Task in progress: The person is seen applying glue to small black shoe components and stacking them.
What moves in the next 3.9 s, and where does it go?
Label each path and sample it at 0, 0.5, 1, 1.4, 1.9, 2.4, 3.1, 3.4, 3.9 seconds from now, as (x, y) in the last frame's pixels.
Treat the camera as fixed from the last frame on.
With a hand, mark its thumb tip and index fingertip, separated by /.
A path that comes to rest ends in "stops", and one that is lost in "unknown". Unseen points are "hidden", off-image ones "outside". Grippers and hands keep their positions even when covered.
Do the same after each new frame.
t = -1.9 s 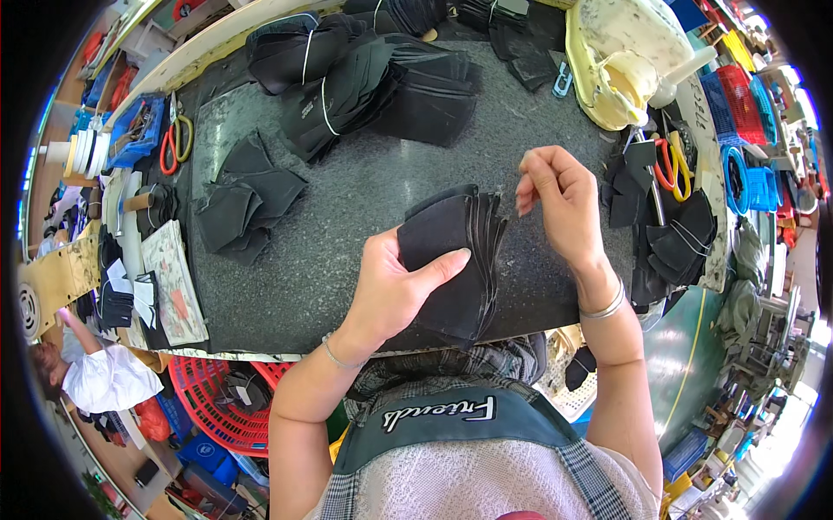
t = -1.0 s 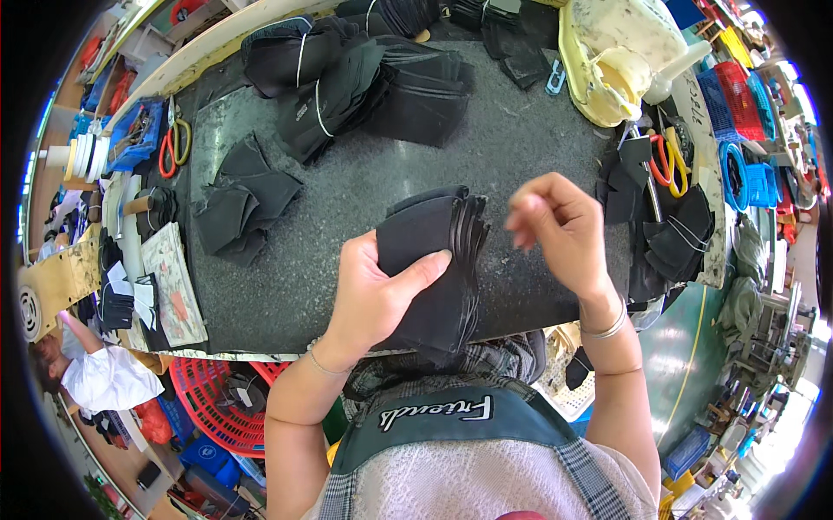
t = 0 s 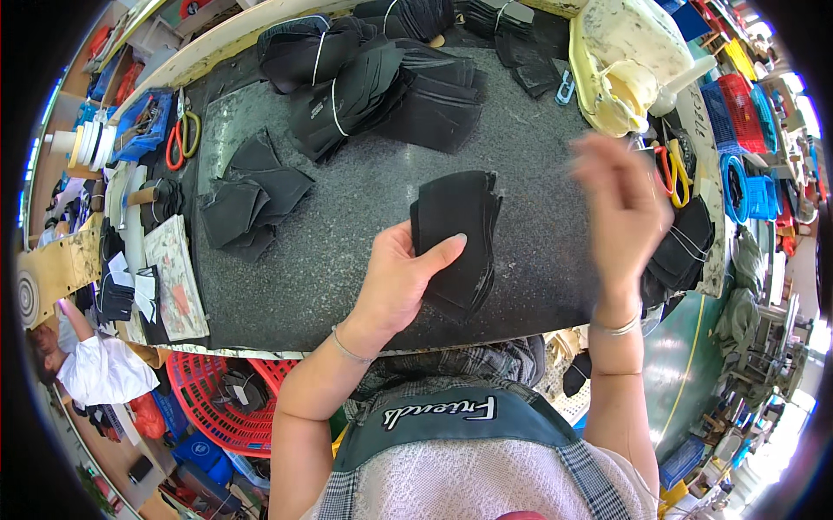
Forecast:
small stack of black shoe pieces: (458, 240) (439, 245) (455, 247) (451, 247) (222, 233) (235, 217) stops
yellow glue brush with wrapped handle: (625, 104) (630, 155) (531, 230) (532, 229) (621, 119) (628, 115) stops
thick stack of black shoe pieces: (437, 104) (437, 104) (437, 104) (437, 104) (437, 104) (442, 100) (486, 149) (501, 174) (486, 161)
left hand: (464, 244)/(468, 224) (446, 223)/(462, 210) (455, 222)/(469, 222) (451, 230)/(458, 232) (186, 236)/(187, 220) (216, 224)/(169, 239) (461, 179)/(457, 84) (468, 229)/(456, 144) (400, 145)/(415, 118)
right hand: (577, 167)/(589, 145) (635, 159)/(635, 143) (523, 224)/(533, 204) (518, 215)/(533, 194) (638, 153)/(628, 110) (439, 110)/(471, 67) (489, 193)/(499, 129) (510, 211)/(523, 140) (516, 184)/(534, 127)

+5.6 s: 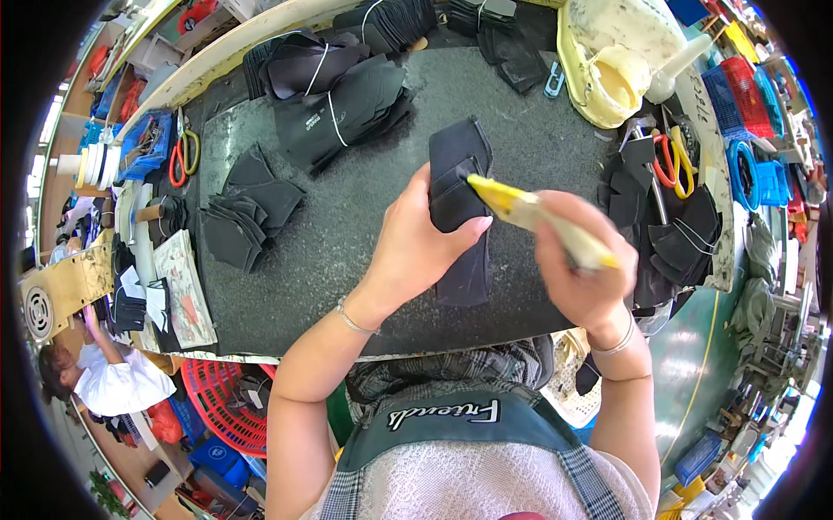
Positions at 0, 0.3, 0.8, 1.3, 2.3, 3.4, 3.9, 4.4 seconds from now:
yellow glue brush with wrapped handle: (536, 218) (531, 206) (587, 177) (573, 159) (526, 179) (664, 193) (590, 213) (555, 209)
thick stack of black shoe pieces: (461, 208) (457, 209) (447, 213) (428, 221) (448, 240) (462, 237) stops
left hand: (482, 221)/(457, 173) (477, 225)/(455, 171) (445, 228)/(425, 169) (416, 229)/(393, 182) (416, 255)/(427, 239) (477, 200)/(450, 129) (435, 277)/(417, 259) (446, 278)/(436, 269)
right hand: (554, 220)/(569, 189) (540, 211)/(542, 182) (590, 186)/(600, 161) (577, 153)/(581, 127) (530, 176)/(524, 161) (681, 185)/(686, 165) (598, 207)/(600, 181) (570, 202)/(568, 183)

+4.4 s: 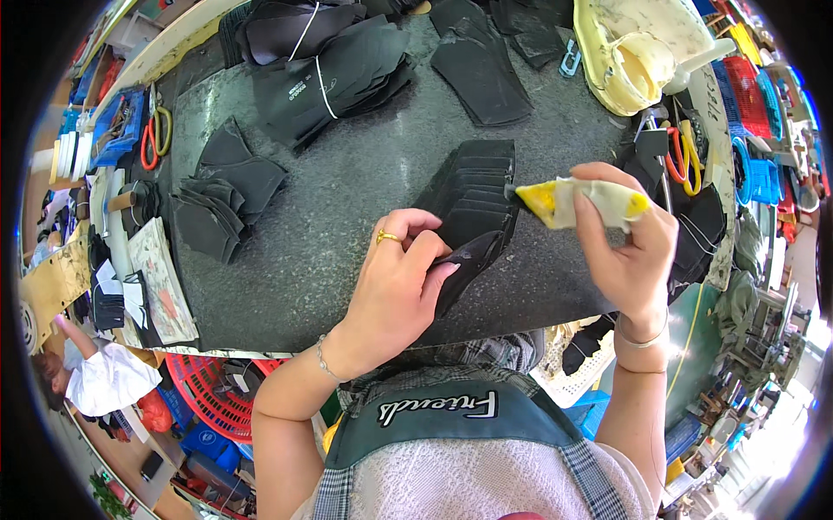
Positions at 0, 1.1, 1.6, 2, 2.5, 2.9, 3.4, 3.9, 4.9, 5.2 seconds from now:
yellow glue brush with wrapped handle: (579, 203) (644, 220) (647, 216) (606, 180) (567, 190) (580, 184) (558, 148) (611, 141) (643, 92) (643, 92)
left hand: (447, 266)/(438, 258) (415, 281)/(408, 265) (446, 289)/(441, 285) (451, 283)/(468, 248) (456, 302)/(463, 277) (457, 301)/(462, 279) (458, 301)/(462, 277) (457, 303)/(465, 261) (450, 300)/(439, 277) (449, 298)/(409, 224)
right hand: (594, 196)/(594, 176) (655, 216)/(664, 193) (659, 212)/(671, 190) (612, 180)/(610, 160) (587, 196)/(565, 174) (604, 194)/(575, 164) (586, 157)/(552, 129) (630, 139)/(609, 120) (548, 190)/(536, 176) (520, 220)/(510, 204)

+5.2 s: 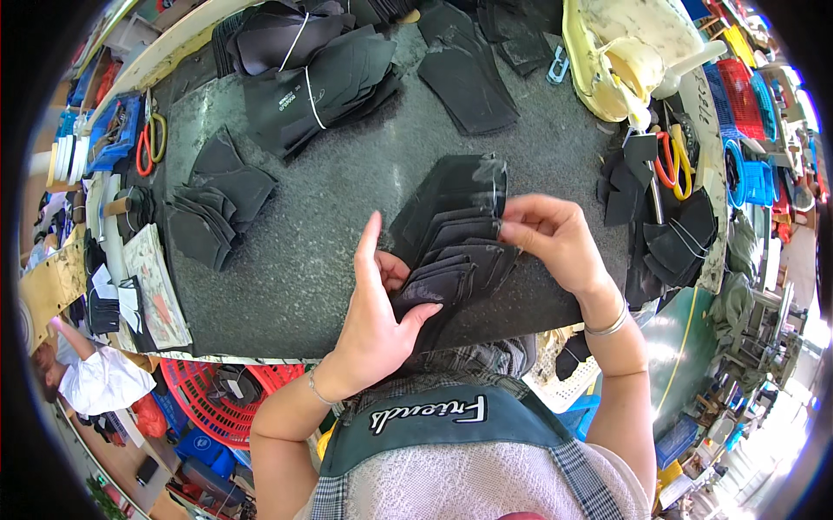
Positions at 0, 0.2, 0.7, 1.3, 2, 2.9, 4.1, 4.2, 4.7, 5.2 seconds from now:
yellow glue brush with wrapped handle: (629, 96) (629, 96) (629, 96) (629, 96) (629, 96) (629, 96) (573, 224) (571, 189) (652, 113) (629, 95)
thick stack of black shoe pieces: (456, 240) (455, 264) (457, 329) (474, 353) (440, 38) stops
black shoe piece with glue marks: hidden (438, 205) (438, 205) (438, 205) (438, 205) (438, 205) (463, 243) (466, 257) (459, 241) (442, 206)
left hand: (436, 305)/(396, 233) (430, 320)/(424, 259) (425, 343)/(430, 314) (416, 354)/(443, 331) (490, 305)/(487, 287) (458, 145)/(431, 100) (470, 231)/(479, 204) (474, 243)/(486, 214) (463, 236)/(471, 208) (400, 196)/(434, 195)
right hand: (506, 228)/(496, 211) (504, 270)/(497, 260) (496, 207)/(499, 192) (480, 237)/(492, 197) (521, 282)/(526, 290) (628, 247)/(615, 222) (592, 210)/(604, 193) (589, 185)/(600, 168) (635, 121)/(647, 104) (503, 239)/(503, 212)

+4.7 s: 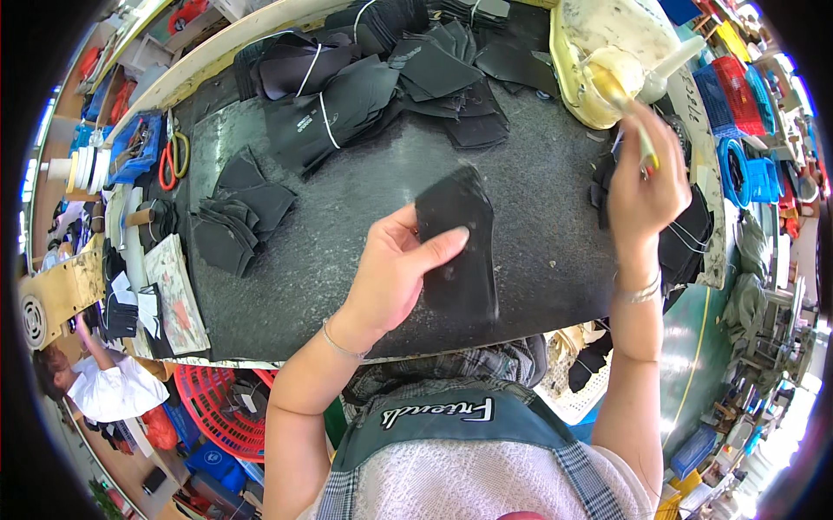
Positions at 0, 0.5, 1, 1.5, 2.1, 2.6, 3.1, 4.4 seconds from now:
yellow glue brush with wrapped handle: (627, 114) (608, 103) stops
black shoe piece with glue marks: (458, 244) (442, 214) (443, 253) (449, 290) (497, 169) (470, 134) stops
banded bundle of purplish-black pieces: (306, 68) (306, 68) (306, 68) (306, 68) (306, 68) (318, 64) (274, 71) (192, 120)
banded bundle of black pieces: (258, 60) (258, 60) (258, 60) (258, 60) (258, 60) (258, 60) (258, 60) (283, 56)
left hand: (462, 240)/(469, 215) (405, 206)/(435, 205) (402, 267)/(409, 249) (405, 298)/(416, 306) (370, 235)/(364, 205) (323, 75)/(300, 8) (276, 89)/(265, 66) (305, 66)/(260, 36)
right hand: (613, 124)/(622, 107) (499, 242)/(499, 219) (491, 254)/(487, 242) (495, 274)/(496, 274) (521, 213)/(524, 195) (530, 152)/(543, 123) (526, 166)/(530, 146) (511, 168)/(508, 158)

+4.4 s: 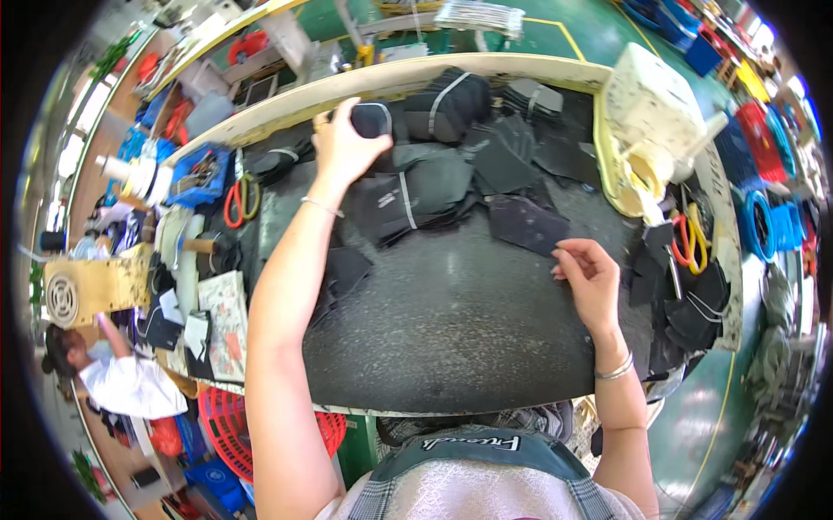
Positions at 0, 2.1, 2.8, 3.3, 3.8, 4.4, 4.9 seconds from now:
banded bundle of black pieces: (370, 123) (304, 137) stops
thick double-banded bundle of black pieces: hidden (571, 324) (564, 347) (550, 353) (551, 361) (551, 368) (550, 353)
left hand: (388, 136)/(346, 97) (579, 344)/(562, 271) (529, 377)/(551, 304) (527, 364)/(548, 325) (511, 388)/(543, 340) (513, 392)/(546, 346) (541, 375)/(547, 319)
right hand: (562, 254)/(561, 245) (599, 356)/(614, 314) (575, 388)/(614, 339) (579, 375)/(597, 330) (574, 396)/(601, 348) (581, 400)/(606, 352) (567, 384)/(592, 339)

